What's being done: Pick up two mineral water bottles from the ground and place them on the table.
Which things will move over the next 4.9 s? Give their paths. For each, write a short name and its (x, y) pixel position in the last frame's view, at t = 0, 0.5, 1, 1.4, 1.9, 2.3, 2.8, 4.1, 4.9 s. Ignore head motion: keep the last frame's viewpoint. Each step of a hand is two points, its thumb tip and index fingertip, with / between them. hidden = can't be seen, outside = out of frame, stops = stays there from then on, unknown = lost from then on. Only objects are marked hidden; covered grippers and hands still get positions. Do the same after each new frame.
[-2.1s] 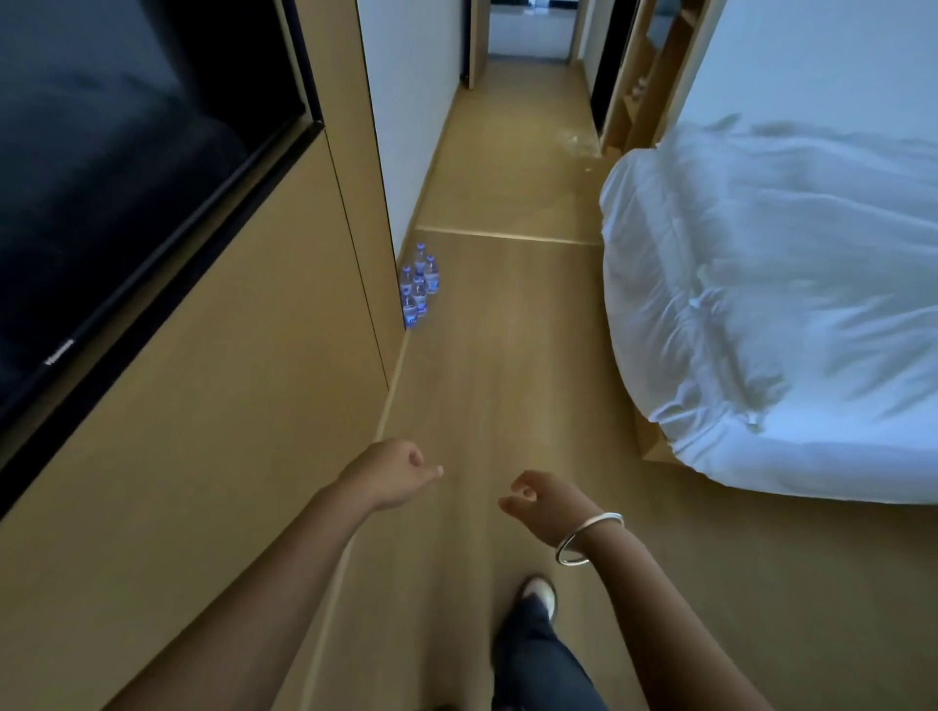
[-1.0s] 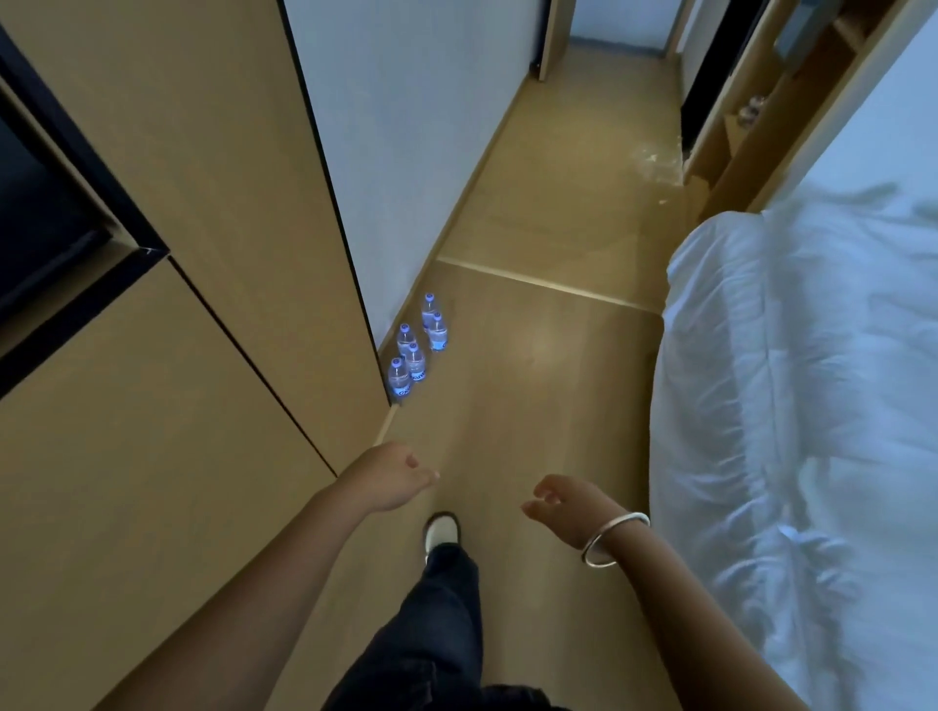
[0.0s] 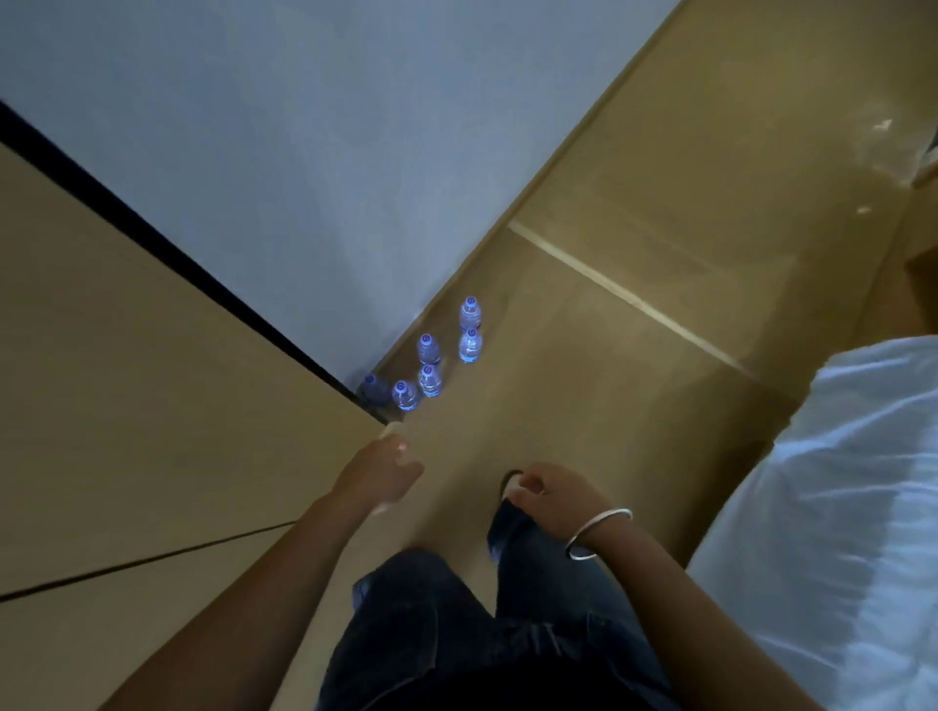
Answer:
water bottle with purple cap: (405, 396) (405, 396) (405, 396) (403, 393) (401, 407) (394, 400) (310, 509) hidden hidden
water bottle with purple cap: (429, 381) (429, 381) (429, 381) (430, 379) (444, 392) (451, 373) (416, 400) hidden hidden
left hand: (419, 459)/(406, 444) (428, 429)/(405, 421) (413, 402)/(391, 393) (413, 386)/(390, 377) (407, 396)/(393, 396) (400, 394)/(381, 388) (321, 497)/(269, 490) unknown
right hand: (514, 488)/(524, 491) (485, 440)/(490, 447) (427, 404)/(436, 390) (418, 386)/(425, 366) (430, 388)/(436, 380) (435, 370)/(439, 358) (392, 421)/(379, 392) unknown

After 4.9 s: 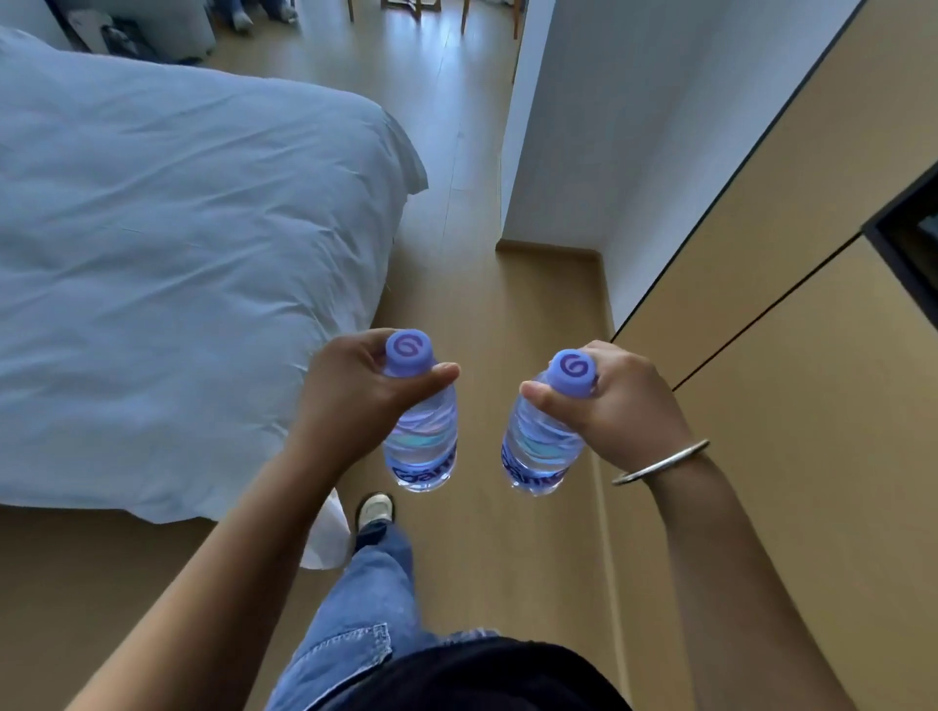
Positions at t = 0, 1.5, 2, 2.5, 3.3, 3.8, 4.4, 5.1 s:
water bottle with purple cap: (419, 418) (468, 14) outside outside outside outside outside outside
water bottle with purple cap: (545, 428) (519, 50) (490, 5) outside outside outside outside outside
left hand: (460, 368)/(435, 369) (483, 1)/outside outside outside outside outside outside outside
right hand: (522, 380)/(557, 393) (508, 33)/(520, 46) outside/(492, 3) outside outside outside outside outside

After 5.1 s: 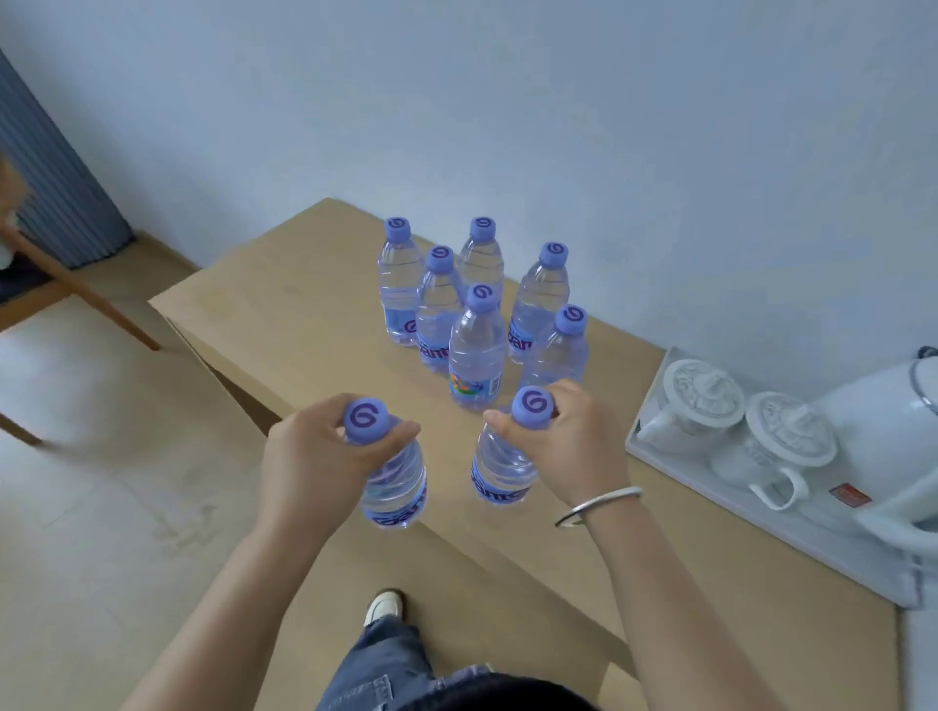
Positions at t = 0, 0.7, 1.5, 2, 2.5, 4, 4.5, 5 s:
water bottle with purple cap: (388, 469) (366, 349) (373, 343) (386, 355) hidden hidden hidden hidden
water bottle with purple cap: (510, 450) (476, 390) (478, 390) (487, 399) hidden hidden hidden hidden
left hand: (416, 423)/(390, 417) (399, 328)/(386, 318) (397, 351)/(395, 314) (401, 365)/(384, 326) outside unknown
right hand: (484, 412)/(535, 429) (473, 385)/(492, 352) (477, 383)/(494, 353) (507, 498)/(555, 473) outside unknown

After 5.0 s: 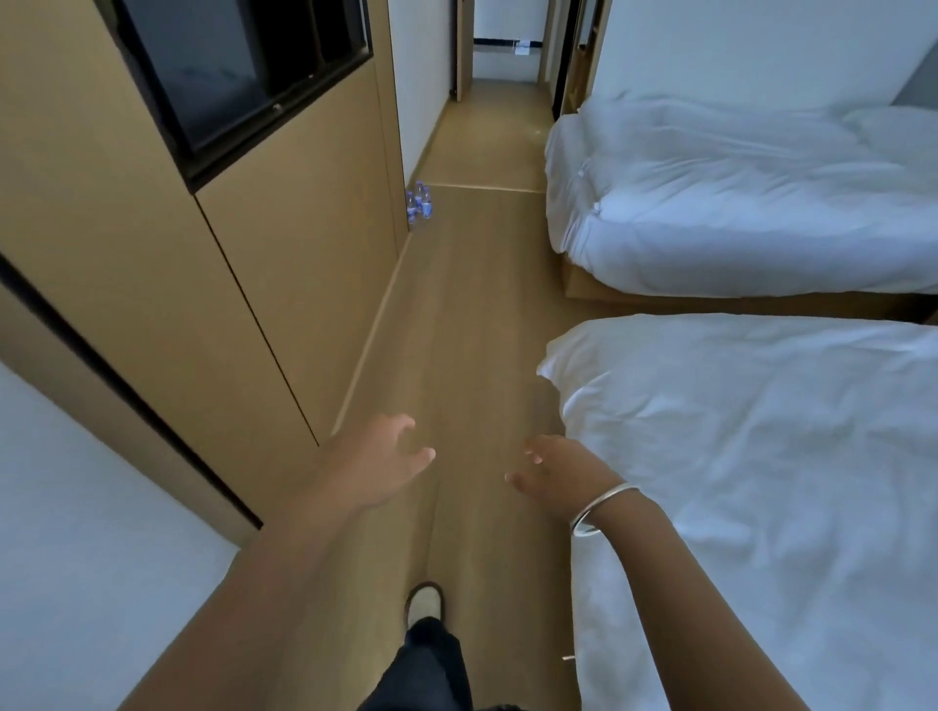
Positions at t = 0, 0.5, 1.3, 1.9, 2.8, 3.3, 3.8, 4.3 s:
left hand: (435, 443)/(414, 413) (427, 278)/(416, 270) (474, 157)/(463, 156) (434, 112)/(426, 114) (459, 92)/(452, 96) (446, 85)/(442, 87) (431, 86)/(430, 84) (431, 136)/(420, 140)
right hand: (507, 471)/(521, 454) (480, 308)/(493, 302) (501, 168)/(507, 170) (460, 123)/(466, 127) (478, 89)/(481, 94) (468, 83)/(470, 87) (448, 81)/(446, 81) (440, 123)/(436, 126)

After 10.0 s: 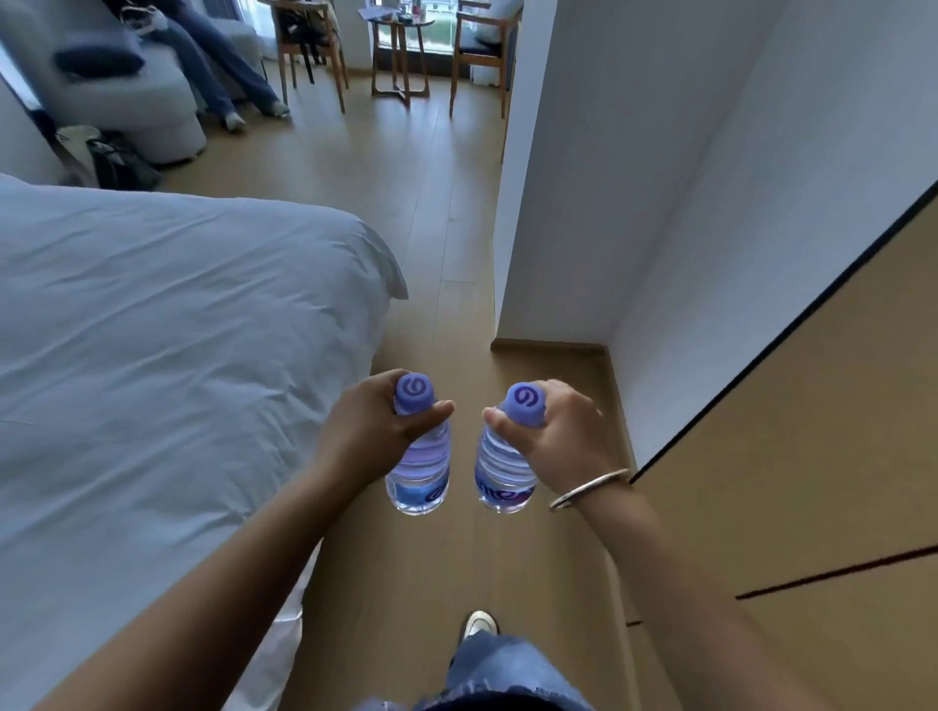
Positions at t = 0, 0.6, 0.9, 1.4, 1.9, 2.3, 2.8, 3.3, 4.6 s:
water bottle with purple cap: (418, 449) (433, 275) (398, 193) (388, 155) (420, 93) (423, 75) (420, 30) (448, 32) outside
water bottle with purple cap: (509, 453) (492, 282) (448, 204) (429, 157) (454, 96) (456, 81) (447, 40) (470, 32) outside
left hand: (452, 401)/(428, 407) (452, 240)/(438, 250) (418, 166)/(405, 175) (407, 133)/(397, 140) (431, 82)/(422, 81) (433, 64)/(426, 64) (431, 25)/(425, 21) (457, 27)/(452, 26) outside
right hand: (483, 405)/(513, 409) (473, 246)/(493, 262) (434, 176)/(448, 188) (419, 134)/(431, 148) (445, 79)/(455, 89) (448, 64)/(456, 75) (444, 30)/(449, 34) (468, 21)/(474, 28) outside

